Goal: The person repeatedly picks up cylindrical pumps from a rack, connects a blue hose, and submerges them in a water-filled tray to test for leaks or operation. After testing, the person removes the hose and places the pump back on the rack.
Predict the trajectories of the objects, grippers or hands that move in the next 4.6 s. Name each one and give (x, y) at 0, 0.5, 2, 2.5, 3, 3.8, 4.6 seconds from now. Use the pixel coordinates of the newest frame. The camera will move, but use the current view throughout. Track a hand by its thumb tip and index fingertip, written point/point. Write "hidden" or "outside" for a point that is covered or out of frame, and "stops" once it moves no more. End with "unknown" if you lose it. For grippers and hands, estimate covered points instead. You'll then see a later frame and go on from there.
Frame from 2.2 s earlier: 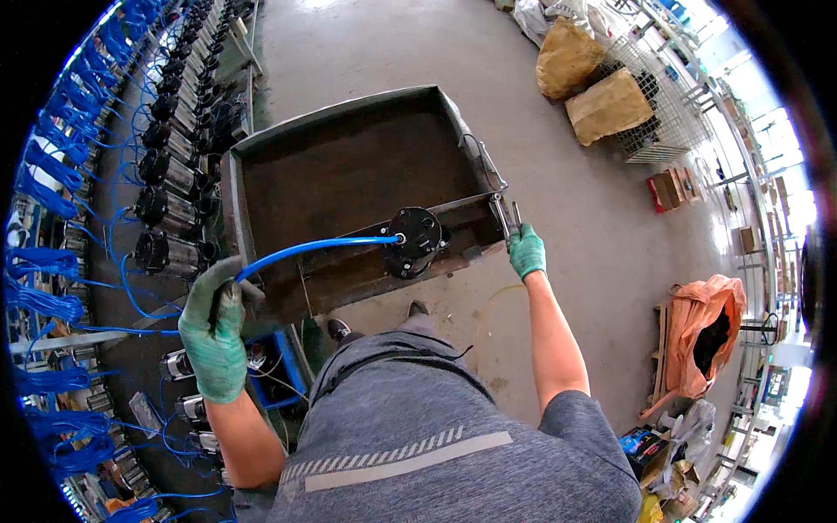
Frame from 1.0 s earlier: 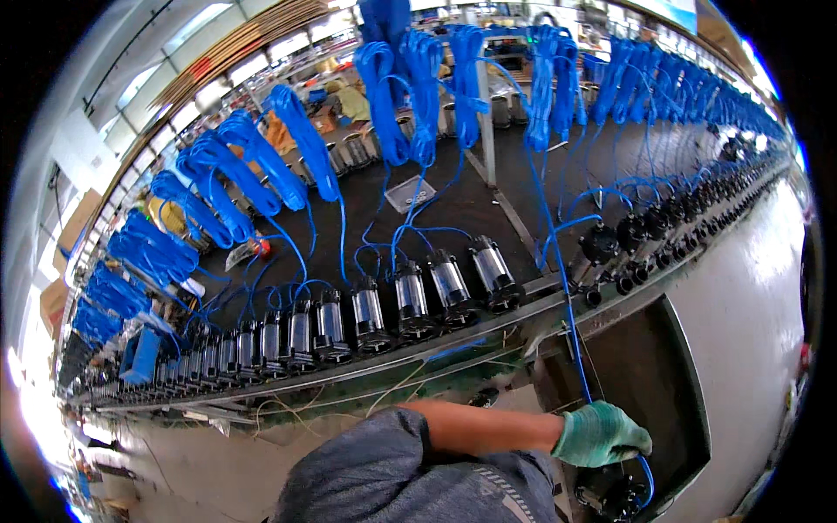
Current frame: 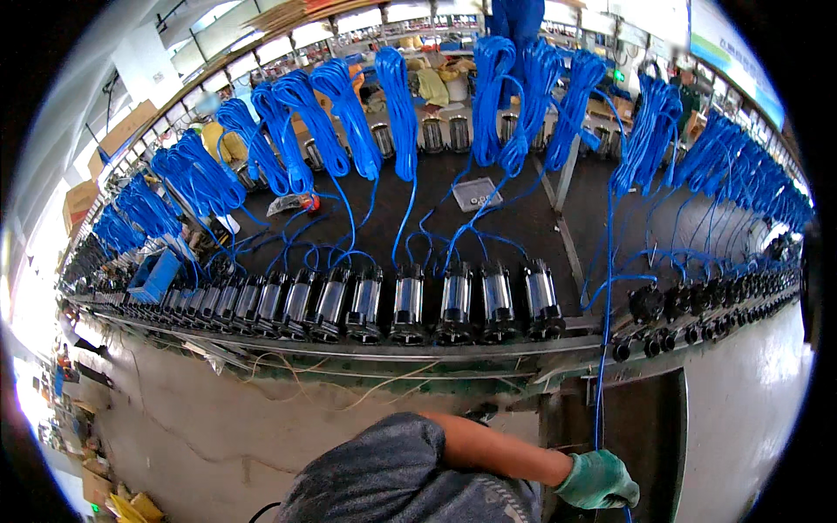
steel and black pump with blue cable: outside outside (582, 475) (592, 348) (574, 293) stops
steel and black pump with blue cable: (642, 311) (642, 311) (642, 311) (642, 311) (642, 311) (633, 316) (575, 476)
left hand: (614, 503)/(626, 504) (622, 505)/(633, 503) (630, 342)/(639, 340) (590, 249)/(596, 249) (569, 231)/(573, 224) (670, 300)/(654, 318) (590, 408)/(577, 417)
right hand: (592, 487)/(602, 485) (596, 492)/(607, 489) outside/(590, 513) (618, 362)/(622, 371) (590, 311)/(594, 319) (566, 483)/(564, 481) (579, 518)/(588, 516)

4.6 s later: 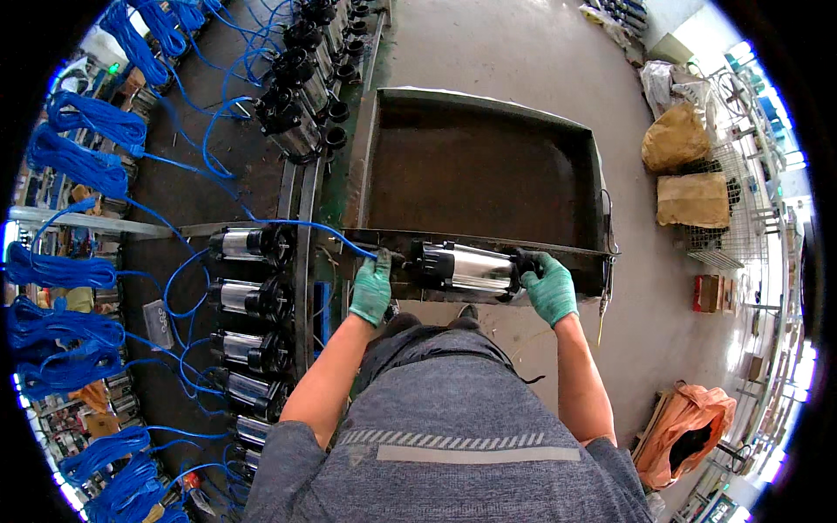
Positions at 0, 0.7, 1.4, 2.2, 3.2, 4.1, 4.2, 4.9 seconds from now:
steel and black pump with blue cable: (468, 269) (461, 270) (451, 265) stops
T-handled metal test fitting: hidden hidden (600, 288) (523, 281) (512, 276) (519, 280) (520, 282) (527, 282)
left hand: (384, 251)/(393, 262) (405, 273)/(393, 264) (420, 282)/(398, 262) (419, 282)/(399, 261) (419, 282)/(398, 260) (425, 283)/(399, 263) stops
right hand: (524, 275)/(526, 258) (539, 285)/(548, 273) (595, 288)/(600, 287) (528, 287)/(527, 277) (520, 268)/(516, 270) (525, 263)/(523, 291) (528, 265)/(523, 278) (533, 275)/(524, 285)

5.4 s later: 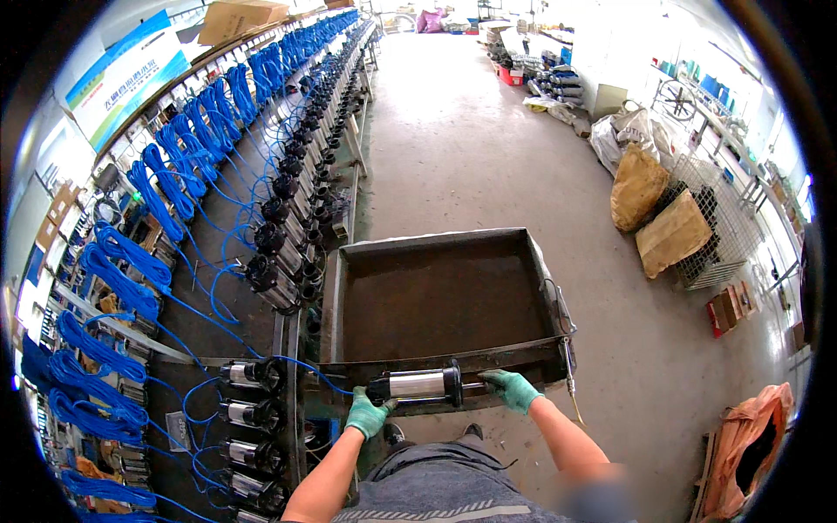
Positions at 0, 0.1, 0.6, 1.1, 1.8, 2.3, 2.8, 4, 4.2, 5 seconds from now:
metal air nozzle with yellow hose: (569, 371) (569, 371) (569, 371) (569, 371) (568, 349) (538, 372) (509, 402) (549, 360) (571, 343) (565, 368)
left hand: (395, 402)/(373, 388) (394, 402)/(371, 387) (393, 402)/(371, 387) (388, 397)/(369, 382) (387, 397)/(367, 383) (389, 397)/(366, 386) (388, 398)/(368, 384) (388, 399)/(365, 388) (389, 398)/(368, 385) (325, 372)/(322, 358)
right hand: (488, 386)/(481, 376) (483, 379)/(478, 377) (485, 393)/(479, 379) (477, 379)/(474, 382) (558, 363)/(573, 361) (527, 371)/(528, 368) (501, 372)/(493, 378) (536, 365)/(540, 357) (570, 349)/(573, 344) (436, 360)/(442, 356)

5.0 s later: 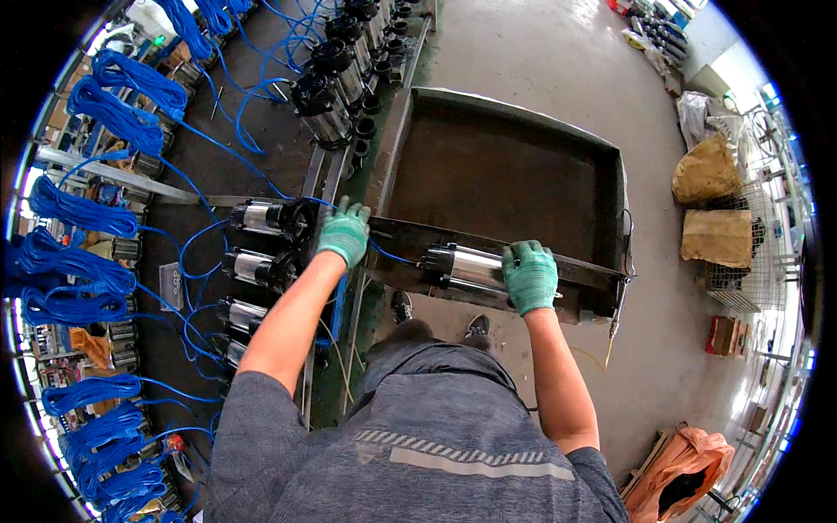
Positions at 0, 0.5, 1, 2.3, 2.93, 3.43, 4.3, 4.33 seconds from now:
T-handled metal test fitting: hidden (379, 233) (399, 251) stops
left hand: (366, 226)/(365, 209) (352, 238)/(363, 224) (386, 241)/(387, 239) (392, 263)/(398, 243) (387, 265)/(386, 253) (385, 263)/(382, 245) (389, 241)/(385, 251) (389, 247)/(386, 250)

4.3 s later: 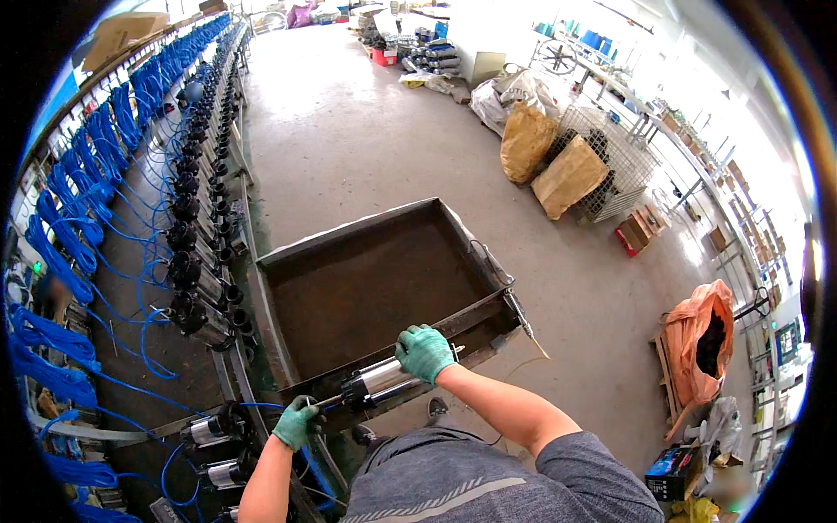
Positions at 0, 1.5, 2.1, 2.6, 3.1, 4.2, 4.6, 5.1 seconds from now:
metal air nozzle with yellow hose: (522, 318) (522, 318) (522, 318) (522, 318) (522, 318) (457, 332) (359, 415) (306, 437)
left hand: (314, 403)/(314, 405) (314, 409)/(309, 402) (317, 403)/(317, 400) (323, 413)/(316, 400) (317, 418)/(312, 413) (380, 406)/(360, 385) (314, 399)/(316, 392) (280, 404)/(294, 411)
right hand: (399, 345)/(405, 344) (399, 346)/(405, 345) (400, 344)/(407, 343) (400, 345)/(407, 344) (397, 346)/(402, 345) (462, 362)/(460, 356) (403, 419)/(389, 395) (404, 343)/(402, 338)

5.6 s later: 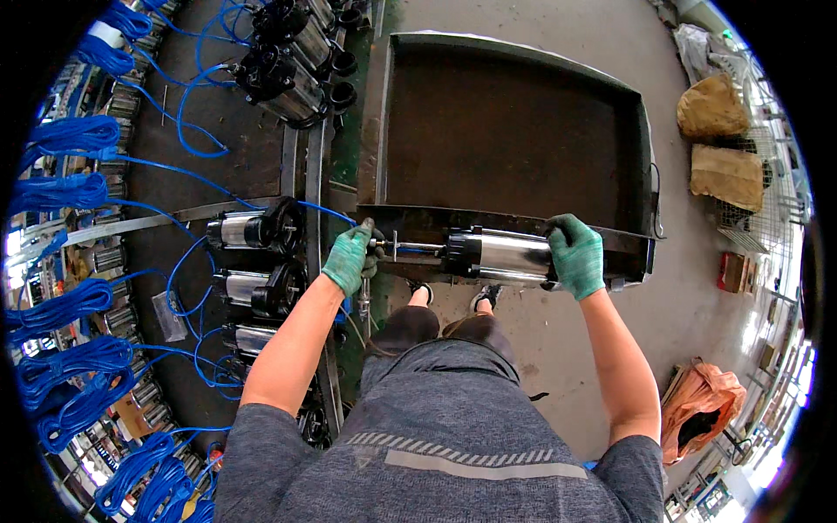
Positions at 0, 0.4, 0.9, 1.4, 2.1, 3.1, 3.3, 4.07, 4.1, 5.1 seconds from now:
steel and black pump with blue cable: (507, 254) (506, 255) (506, 254) (492, 248) (494, 245) (542, 247) (591, 221) (589, 175) (583, 173) (512, 150)
metal air nozzle with yellow hose: (366, 272) (368, 271) (367, 273) (599, 296) (646, 265) (646, 276) (646, 279) (646, 279) (646, 279) hidden
T-handled metal test fitting: (407, 246) (407, 246) (407, 246) (407, 246) (407, 246) (407, 246) (489, 170) (502, 141) (499, 142) hidden
left hand: (368, 219)/(378, 237) (374, 222)/(380, 239) (362, 218)/(370, 232) (598, 238)/(593, 222) (424, 286)/(430, 279) (368, 234)/(371, 211) (376, 228)/(372, 210) (412, 183)/(401, 178) (413, 183)/(402, 178) (423, 180)/(411, 179)
right hand: (555, 231)/(551, 225) (553, 231)/(550, 226) (549, 233)/(549, 226) (566, 306)/(574, 281) (631, 278)/(637, 273) (602, 248)/(598, 242) (664, 239)/(655, 230) (635, 171)/(635, 159) (627, 167)/(627, 155) (554, 148)/(554, 133)

